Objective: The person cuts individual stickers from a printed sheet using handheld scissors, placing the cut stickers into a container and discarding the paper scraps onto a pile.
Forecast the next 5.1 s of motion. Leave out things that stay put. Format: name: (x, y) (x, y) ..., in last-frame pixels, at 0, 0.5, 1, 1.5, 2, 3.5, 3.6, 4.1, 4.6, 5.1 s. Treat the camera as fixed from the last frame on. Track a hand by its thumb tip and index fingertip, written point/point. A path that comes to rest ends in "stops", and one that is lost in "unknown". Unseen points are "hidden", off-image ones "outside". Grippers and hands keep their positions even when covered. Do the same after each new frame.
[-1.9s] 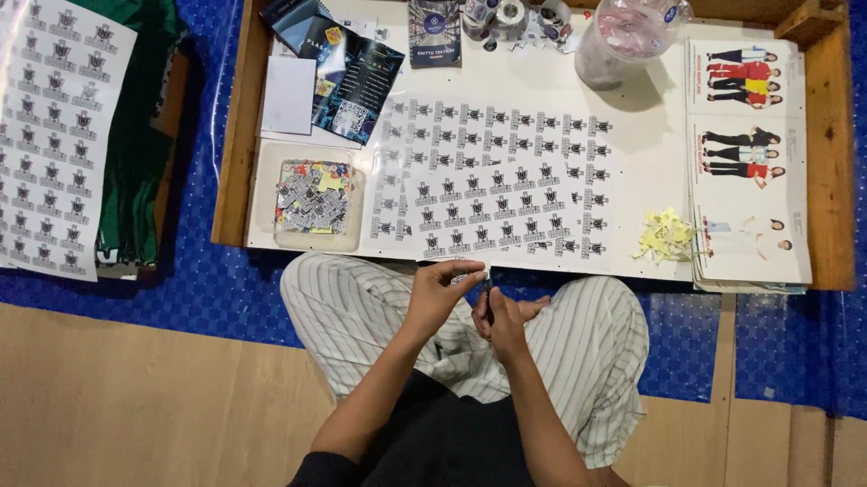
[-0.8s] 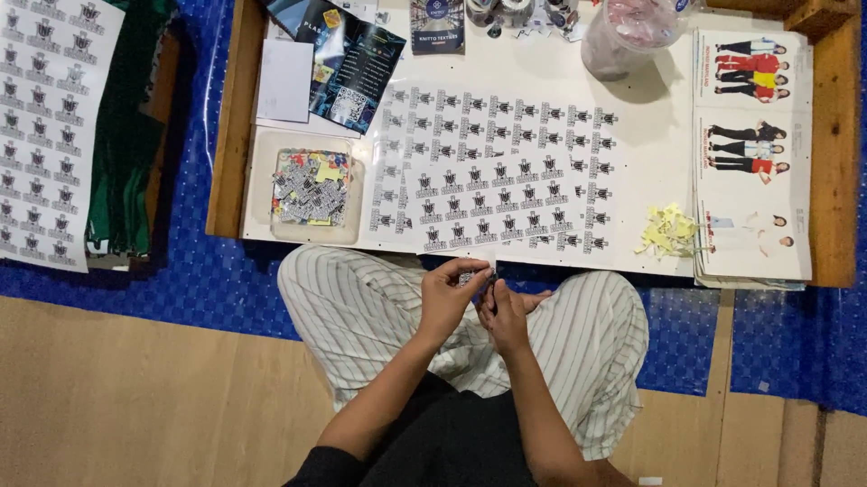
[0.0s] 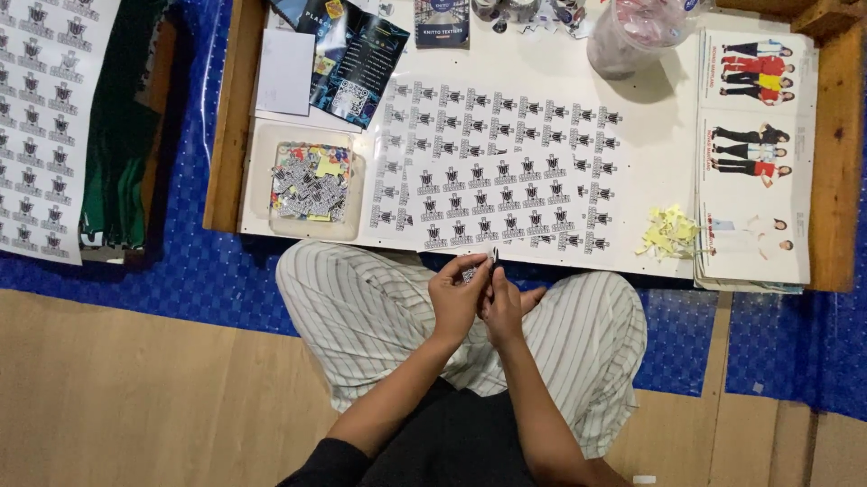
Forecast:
small cut logo sticker: (478, 268) (476, 268) (472, 267) (473, 265) (479, 263) (473, 256) (473, 255) (472, 248) (475, 240) (476, 235)
left hand: (489, 265)/(484, 256) (491, 267)/(486, 257) (488, 264)/(484, 254) (488, 265)/(486, 252) (493, 264)/(489, 255) (487, 258)/(478, 238) (488, 258)/(478, 238) (488, 256)/(469, 233) (484, 252)/(459, 227) (484, 250)/(455, 221)
right hand: (503, 270)/(489, 296) (503, 268)/(491, 296) (501, 267)/(491, 299) (522, 269)/(493, 297) (509, 267)/(494, 296) (510, 264)/(501, 297) stops

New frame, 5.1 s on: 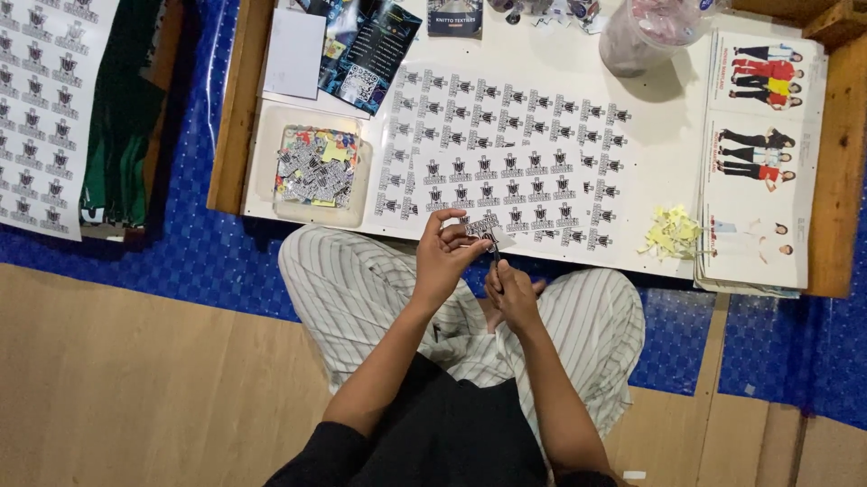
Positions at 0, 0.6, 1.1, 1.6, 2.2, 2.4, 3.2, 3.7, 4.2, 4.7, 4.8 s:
small cut logo sticker: (482, 229) (485, 226) (485, 226) (485, 227) (475, 238) (476, 239) (477, 237) (489, 242) stops
left hand: (490, 244)/(462, 213) (488, 243)/(466, 202) (489, 242)/(469, 201) (489, 244)/(473, 205) (490, 253)/(490, 220) (490, 255)/(492, 222) (488, 252)/(489, 218) (498, 244)/(486, 226) stops

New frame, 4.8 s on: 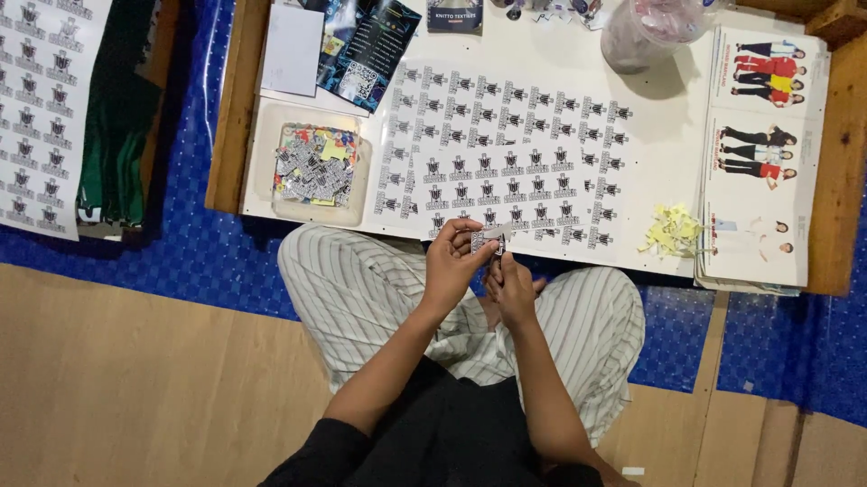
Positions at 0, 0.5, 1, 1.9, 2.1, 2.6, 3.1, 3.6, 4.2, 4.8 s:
small black scissors: (501, 254) (499, 248) (513, 240) (675, 248) (626, 236) (518, 240) (525, 246) (496, 275) stops
small cut logo sticker: (488, 242) (478, 233) (477, 242) (457, 236) (455, 235) (478, 248) (480, 249) (483, 254) (481, 245) (483, 247)
left hand: (499, 241)/(481, 224) (482, 238)/(464, 213) (484, 253)/(474, 225) (470, 247)/(461, 226) (466, 244)/(462, 224) (481, 269)/(488, 232) (479, 253)/(479, 233) (482, 262)/(490, 246) (481, 256)/(479, 236) (482, 258)/(480, 238)
right hand: (513, 249)/(499, 282) (507, 247)/(497, 278) (496, 244)/(497, 243) (667, 242)/(674, 233) (617, 234)/(606, 229) (491, 247)/(498, 248) (494, 251)/(503, 252) (512, 260)/(485, 280) (499, 266)/(492, 296) (497, 263)/(493, 295)

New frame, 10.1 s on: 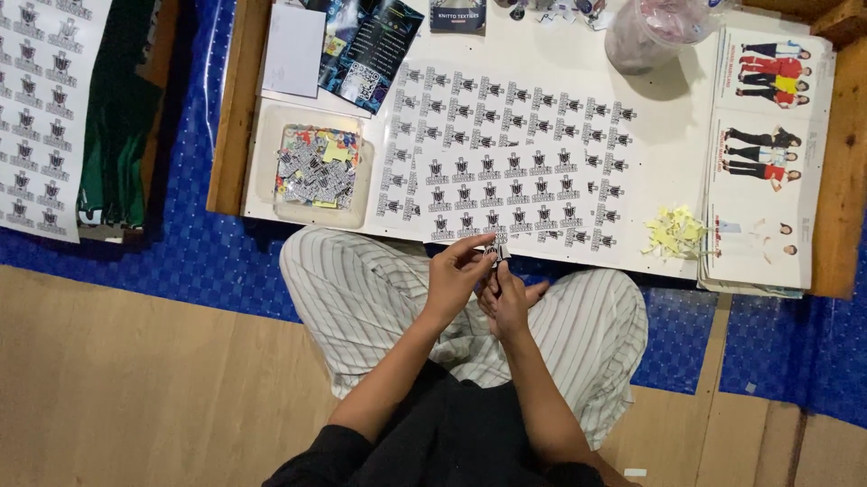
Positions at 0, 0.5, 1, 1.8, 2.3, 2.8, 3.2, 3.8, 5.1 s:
small black scissors: (499, 265) (497, 266) (497, 267) (500, 279) (500, 280) (499, 279) (497, 273) (524, 236) (639, 239)
small cut logo sticker: (496, 250) (494, 251) (497, 251) (496, 260) (497, 262) (498, 260) (497, 251) (416, 195) hidden
partly cut sticker sheet: (504, 193) (504, 193) (504, 193) (504, 193) (504, 193) (504, 193) (504, 193) (504, 193) (500, 222)
left hand: (495, 257)/(492, 236) (493, 259)/(489, 238) (490, 255)/(488, 237) (493, 253)/(490, 243) (492, 256)/(491, 244) (495, 252)/(492, 242) (494, 246)/(492, 235) (406, 196)/(408, 191) (425, 249)/(435, 243)
right hand: (509, 261)/(495, 291) (509, 262)/(496, 293) (508, 261)/(496, 292) (507, 261)/(496, 289) (503, 265)/(501, 289) (501, 262)/(497, 288) (501, 256)/(499, 281) (526, 231)/(513, 254) (629, 238)/(635, 244)

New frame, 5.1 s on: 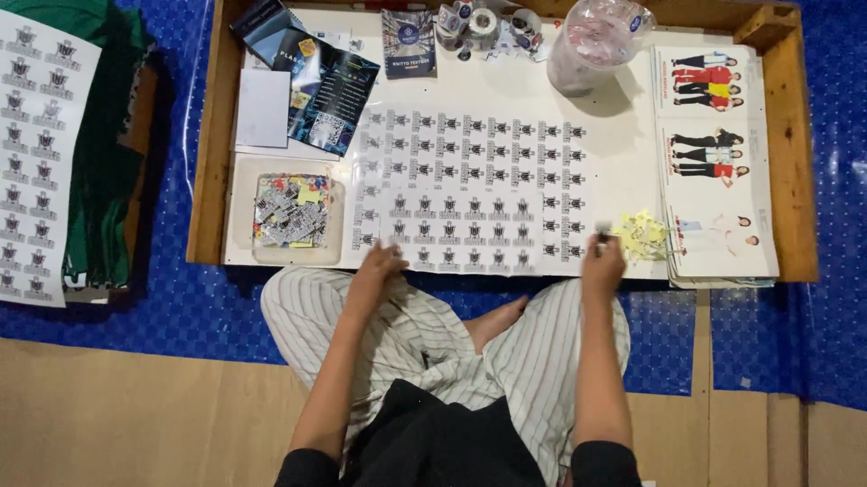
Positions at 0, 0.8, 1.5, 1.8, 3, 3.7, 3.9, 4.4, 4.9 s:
small black scissors: (601, 238) (506, 282) (461, 304) (461, 310) (465, 302) (469, 300) (470, 298) (471, 301) (478, 307)
partly cut sticker sheet: (461, 233) (433, 239) (445, 200) (440, 204) (442, 209) (459, 217) (462, 218) (461, 219) (431, 213)
left hand: (399, 270)/(407, 262) (455, 293)/(435, 282) (433, 265)/(414, 246) (434, 273)/(430, 250) (446, 281)/(435, 253) (456, 288)/(446, 257) (456, 293)/(447, 262) (457, 294)/(448, 263) (430, 257)/(429, 240)
right hand: (592, 238)/(598, 243) (495, 279)/(487, 282) (465, 295)/(451, 332) (467, 293)/(451, 317) (469, 288)/(456, 312) (474, 285)/(465, 311) stops

